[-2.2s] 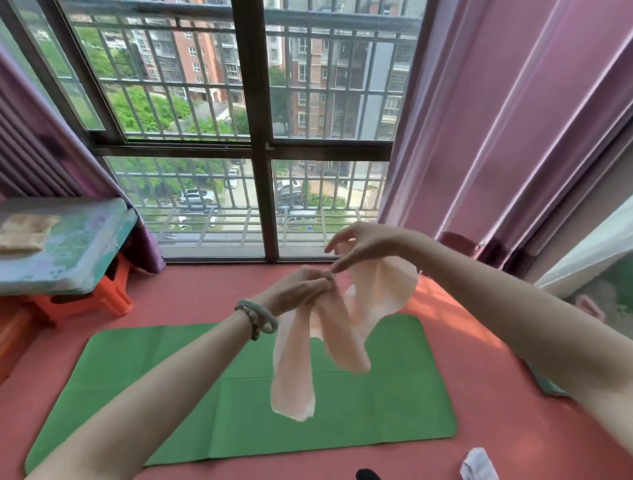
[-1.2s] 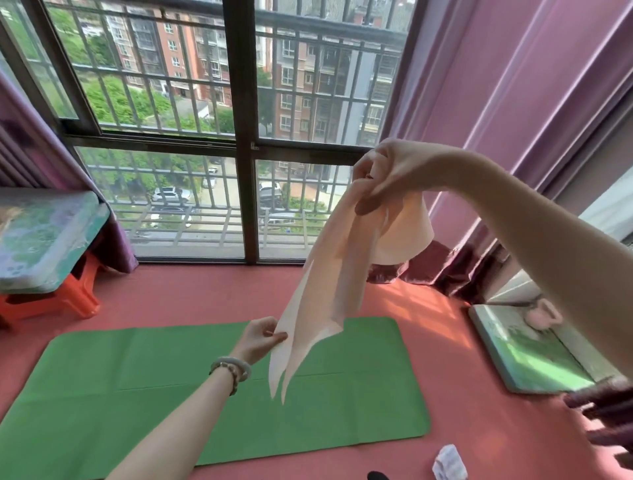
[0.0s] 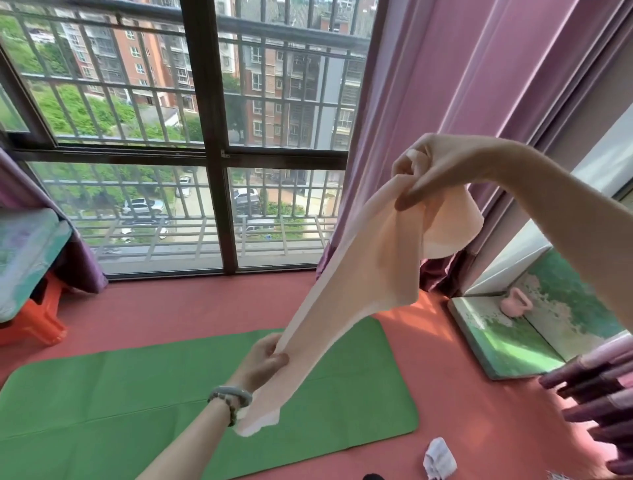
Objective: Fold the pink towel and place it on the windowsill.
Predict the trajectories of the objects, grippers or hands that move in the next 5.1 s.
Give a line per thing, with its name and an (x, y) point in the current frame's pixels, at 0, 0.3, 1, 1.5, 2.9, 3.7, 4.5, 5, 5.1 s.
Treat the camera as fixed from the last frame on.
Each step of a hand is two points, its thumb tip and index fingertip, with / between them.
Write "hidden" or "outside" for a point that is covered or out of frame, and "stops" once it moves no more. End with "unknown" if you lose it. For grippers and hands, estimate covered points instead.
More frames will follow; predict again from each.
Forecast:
pink towel: (366, 269) (375, 287) (326, 342) (314, 324) (302, 318) (316, 318) (336, 295) (305, 345) (312, 344)
left hand: (291, 361)/(298, 343) (348, 331)/(345, 304) (333, 289)/(344, 299) (306, 289)/(306, 292) (283, 266)/(282, 254) (287, 266)/(286, 261) (319, 305)/(316, 291) (292, 312)/(300, 282) (280, 316)/(290, 291)
right hand: (398, 208)/(393, 196) (382, 234)/(377, 220) (359, 256)/(364, 278) (331, 277)/(327, 253) (341, 275)/(331, 262) (332, 275)/(331, 264) (354, 194)/(347, 199) (342, 327)/(331, 315) (343, 322)/(337, 315)

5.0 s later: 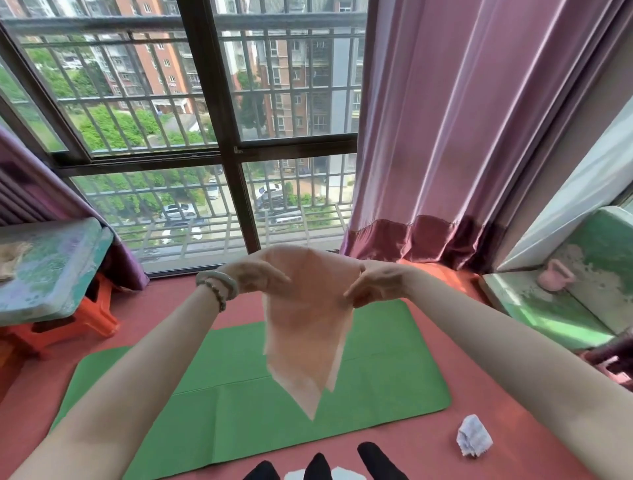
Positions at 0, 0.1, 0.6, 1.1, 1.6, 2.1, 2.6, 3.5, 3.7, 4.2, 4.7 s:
pink towel: (309, 317) (316, 316) (313, 302) (310, 288) (315, 286) (318, 284) (326, 316) (273, 301) (275, 308) (283, 289) (290, 284)
left hand: (293, 287)/(301, 260) (284, 292)/(293, 269) (289, 280)/(288, 253) (280, 259)/(283, 252) (289, 253)/(283, 244) (303, 223)/(303, 228) (295, 303)/(291, 263) (248, 288)/(238, 297) (256, 285)/(253, 293) (233, 278)/(233, 290) (267, 287)/(271, 280)
right hand: (342, 299)/(333, 289) (344, 294)/(339, 289) (348, 273)/(340, 254) (346, 253)/(340, 251) (341, 248)/(342, 250) (357, 291)/(357, 281) (336, 270)/(346, 254) (301, 276)/(298, 275) (292, 298)/(286, 278) (279, 270)/(268, 267) (302, 277)/(304, 266)

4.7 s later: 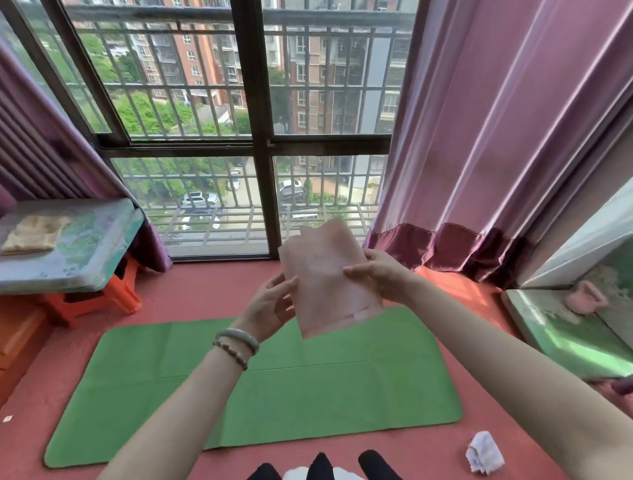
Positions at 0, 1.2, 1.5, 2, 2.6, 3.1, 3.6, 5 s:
pink towel: (326, 279) outside outside outside outside outside (581, 263) (542, 300)
left hand: (305, 280)/(306, 273) outside/(624, 352) outside outside outside outside/(631, 210) (568, 258)/(571, 255) (597, 261)/(604, 259)
right hand: (340, 273)/(340, 263) outside outside outside outside outside (587, 271)/(590, 272) (608, 276)/(625, 277)

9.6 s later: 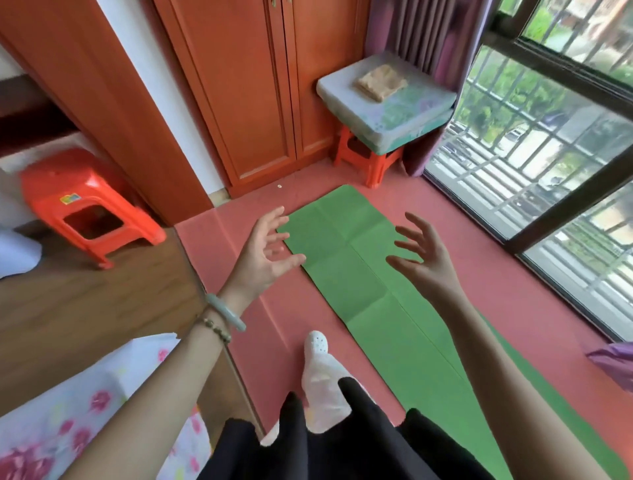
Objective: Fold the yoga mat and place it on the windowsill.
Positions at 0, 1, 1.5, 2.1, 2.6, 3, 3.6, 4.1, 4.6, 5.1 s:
green and blue yoga mat: (410, 322) (410, 322) (410, 322) (410, 322) (410, 322) (410, 322) (395, 311) (416, 332) stops
left hand: (304, 257)/(285, 209) (302, 149)/(301, 119) (305, 189)/(306, 172) (300, 240)/(291, 234) (301, 238)/(286, 237) (293, 231)/(282, 236) (320, 259)/(333, 256) (340, 277)/(347, 272) (344, 264)/(347, 253) (342, 254)/(341, 255)
right hand: (388, 258)/(404, 214) (363, 165)/(383, 139) (348, 197)/(364, 181) (332, 256)/(341, 244) (334, 264)/(345, 253) (339, 265)/(350, 255) (370, 247)/(367, 247) (373, 285)/(384, 283) (374, 294)/(385, 294) (375, 295)/(385, 293)

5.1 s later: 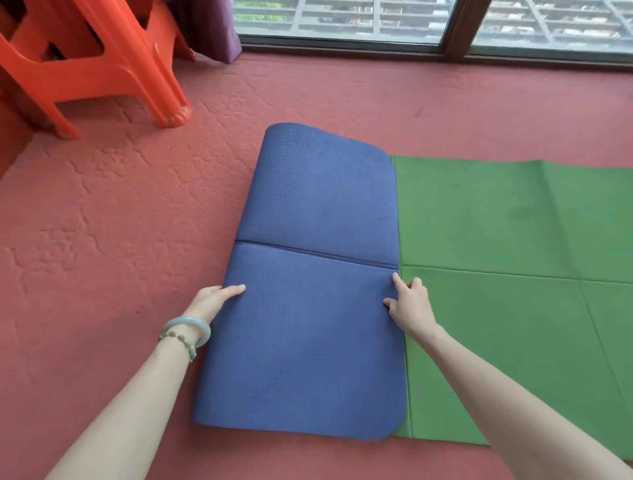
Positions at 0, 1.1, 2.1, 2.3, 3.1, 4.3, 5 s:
green and blue yoga mat: (425, 277) (308, 322) (409, 308) (403, 297) (376, 283) (322, 411) (418, 317)
left hand: (246, 288)/(243, 291) (71, 206)/(34, 212) (331, 280)/(332, 262) (281, 278)/(254, 248) (274, 279)/(268, 272) (230, 228)/(208, 230) (289, 272)/(258, 254)
right hand: (387, 299)/(397, 273) (308, 281)/(297, 265) (412, 273)/(423, 234) (424, 282)/(433, 248) (418, 293)/(436, 266) (213, 184)/(205, 198) (464, 291)/(447, 269)

